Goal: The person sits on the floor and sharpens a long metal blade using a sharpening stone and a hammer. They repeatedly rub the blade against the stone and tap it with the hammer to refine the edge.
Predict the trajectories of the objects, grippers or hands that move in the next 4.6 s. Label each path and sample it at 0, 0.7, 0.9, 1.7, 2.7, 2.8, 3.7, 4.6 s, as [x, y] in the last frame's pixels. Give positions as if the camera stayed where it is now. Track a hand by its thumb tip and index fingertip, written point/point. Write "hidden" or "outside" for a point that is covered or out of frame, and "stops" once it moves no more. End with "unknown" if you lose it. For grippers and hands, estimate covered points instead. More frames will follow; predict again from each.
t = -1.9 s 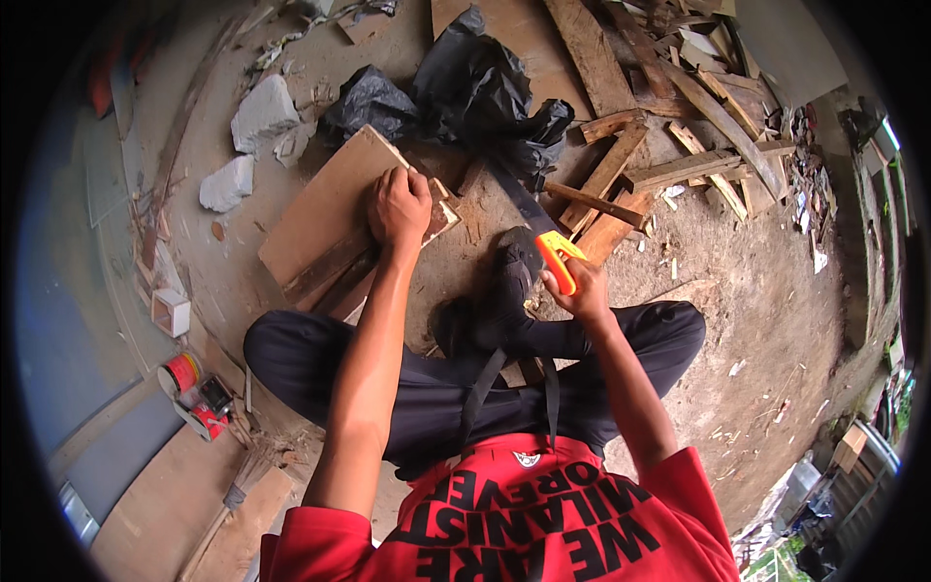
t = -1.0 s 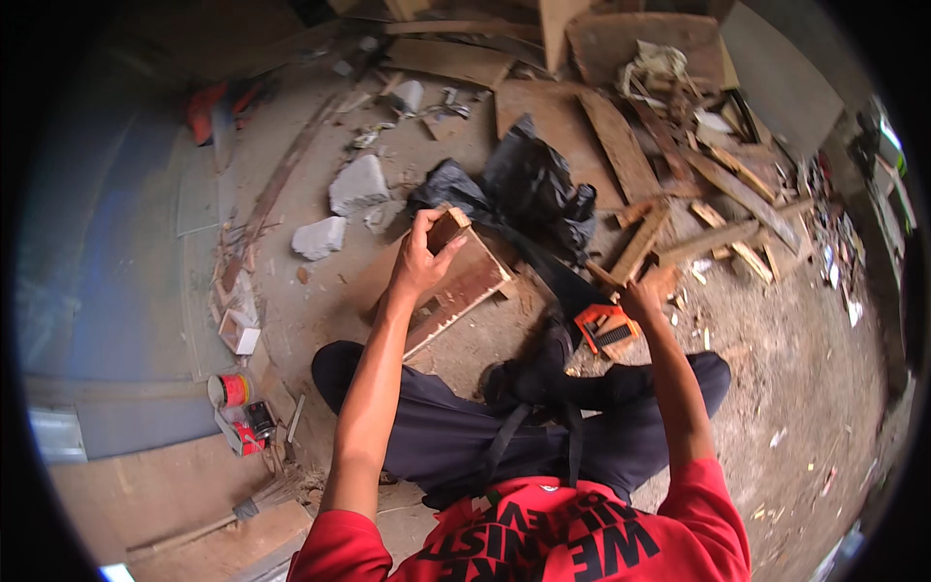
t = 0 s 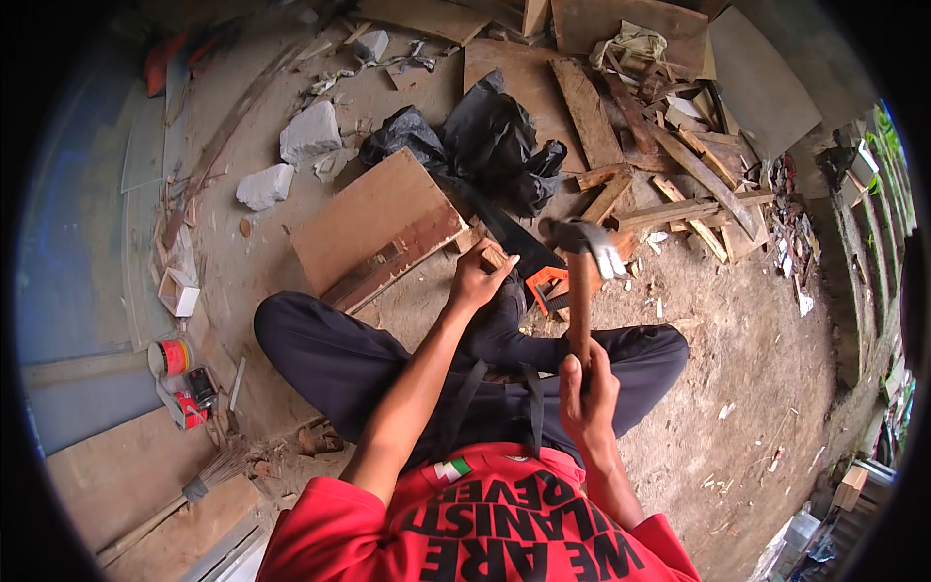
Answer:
claw hammer with wooden handle: [580, 291] [546, 308] [591, 305] [617, 303] [557, 319] [582, 321] [550, 317] [554, 304]
short wooden stick: [492, 259] [499, 268] [495, 266] [504, 281] [505, 282] [498, 283] [500, 267] [482, 271]
left hand: [514, 258]/[500, 256] [518, 271]/[507, 264] [515, 268]/[505, 264] [522, 282]/[510, 279] [510, 289]/[510, 276] [501, 286]/[503, 269] [514, 272]/[506, 264] [508, 273]/[493, 270]
right hand: [571, 355]/[576, 335] [556, 366]/[564, 364] [570, 369]/[583, 351] [590, 368]/[591, 375] [563, 373]/[575, 377] [582, 378]/[594, 379] [569, 376]/[561, 405] [573, 370]/[551, 387]

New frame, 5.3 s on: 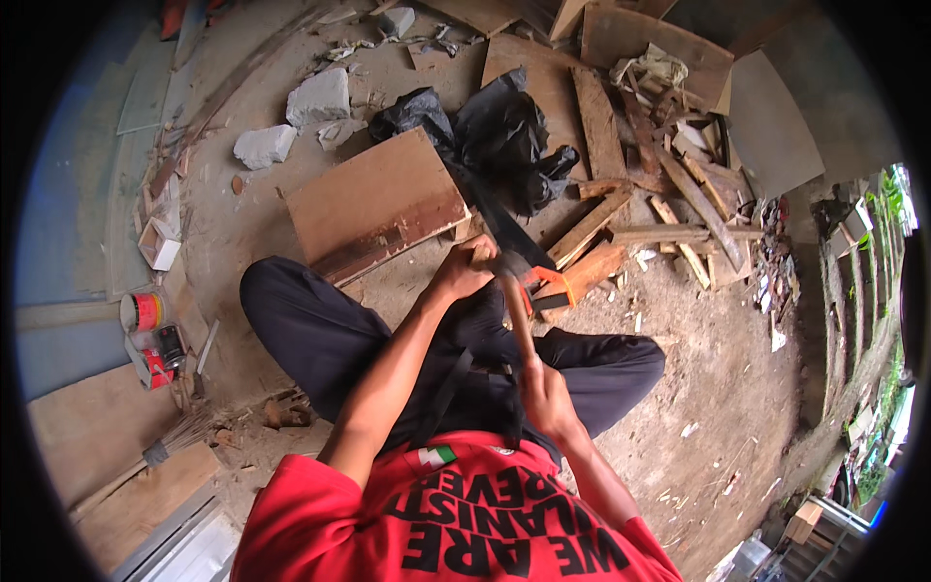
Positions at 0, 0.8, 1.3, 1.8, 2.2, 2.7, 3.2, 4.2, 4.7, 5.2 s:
claw hammer with wooden handle: [516, 308] [569, 329] [539, 313] [549, 329] [685, 374] [676, 386] [663, 356] [590, 250] [590, 210] [558, 309]
short wooden stick: [482, 256] [484, 255] [485, 257] [488, 266] [483, 267] [485, 265] [487, 263] [478, 274] [490, 311] [482, 257]
left hand: [502, 265]/[491, 260] [502, 258]/[489, 256] [501, 262]/[492, 258] [502, 271]/[494, 265] [498, 271]/[490, 266] [499, 269]/[492, 265] [500, 268]/[491, 264] [509, 276]/[508, 271] [484, 298]/[515, 316] [512, 265]/[499, 257]
right hand: [532, 357]/[526, 383] [541, 374]/[533, 379] [537, 358]/[529, 385] [540, 372]/[530, 388] [613, 430]/[580, 414] [594, 449]/[559, 433] [604, 443]/[560, 436] [542, 305]/[539, 321] [532, 275]/[522, 278] [516, 351]/[515, 360]

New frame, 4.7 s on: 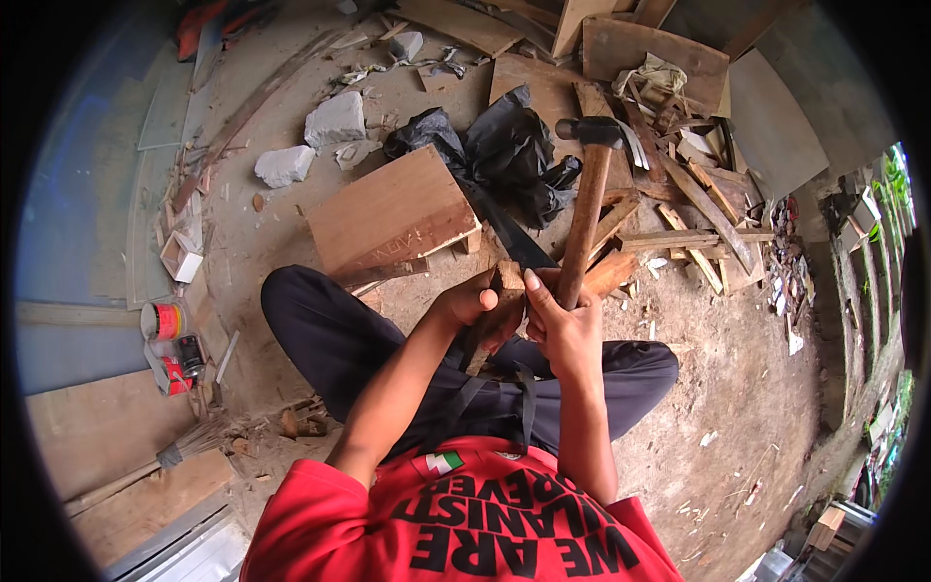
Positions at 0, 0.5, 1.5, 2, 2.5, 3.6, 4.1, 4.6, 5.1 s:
claw hammer with wooden handle: [585, 211] [564, 312] [513, 312] [519, 310] [538, 320] [541, 328] [557, 330] [566, 326] [541, 313]
short wooden stick: [495, 310] [491, 266] [482, 268] [484, 272] [489, 274] [504, 289] stops
left hand: [486, 294]/[520, 317] [519, 273]/[506, 266] [499, 272]/[488, 274] [501, 273]/[492, 274] [504, 278]/[494, 277] [516, 291]/[507, 290] [516, 286]/[509, 283] stops
right hand: [533, 274]/[524, 279] [523, 354]/[523, 363] [522, 350]/[518, 371] [531, 344]/[529, 369] [546, 357]/[541, 383] [547, 379]/[536, 388] [558, 380]/[545, 390] [555, 373]/[549, 380] [546, 354]/[550, 373]

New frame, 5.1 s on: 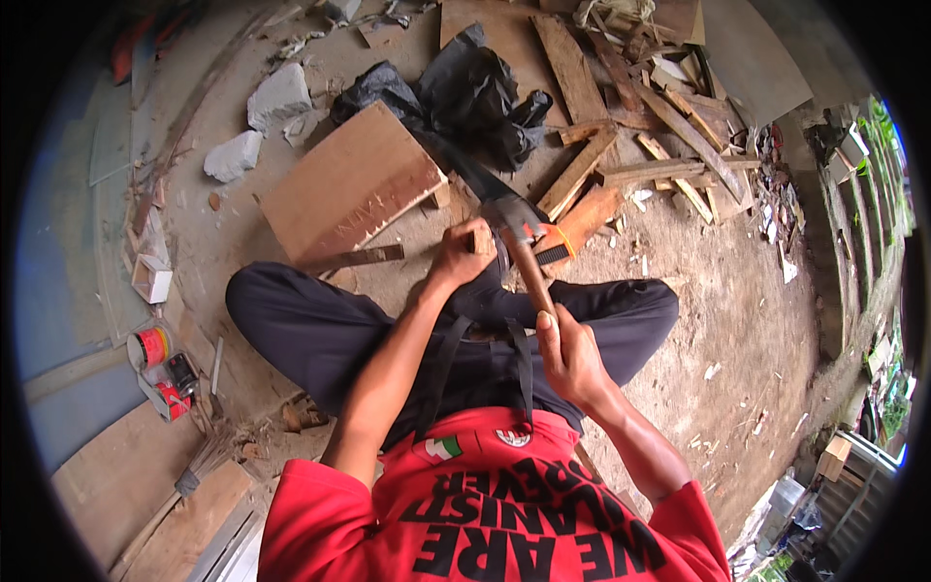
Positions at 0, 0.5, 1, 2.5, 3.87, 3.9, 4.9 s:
claw hammer with wooden handle: [528, 269] [555, 266] [538, 287] [545, 294] [516, 284] [524, 283] [492, 272]
short wooden stick: [479, 242] [473, 231] [480, 231] [469, 229] [459, 238] stops
left hand: [495, 240]/[490, 233] [489, 233]/[484, 229] [490, 234]/[487, 227] [486, 231]/[477, 228] [475, 242]/[466, 241] stops
right hand: [539, 315]/[546, 334] [555, 316]/[551, 324] [536, 323]/[544, 324] [547, 344]/[539, 360] [528, 328]/[530, 343] [532, 326]/[533, 345] [512, 314]/[519, 333]

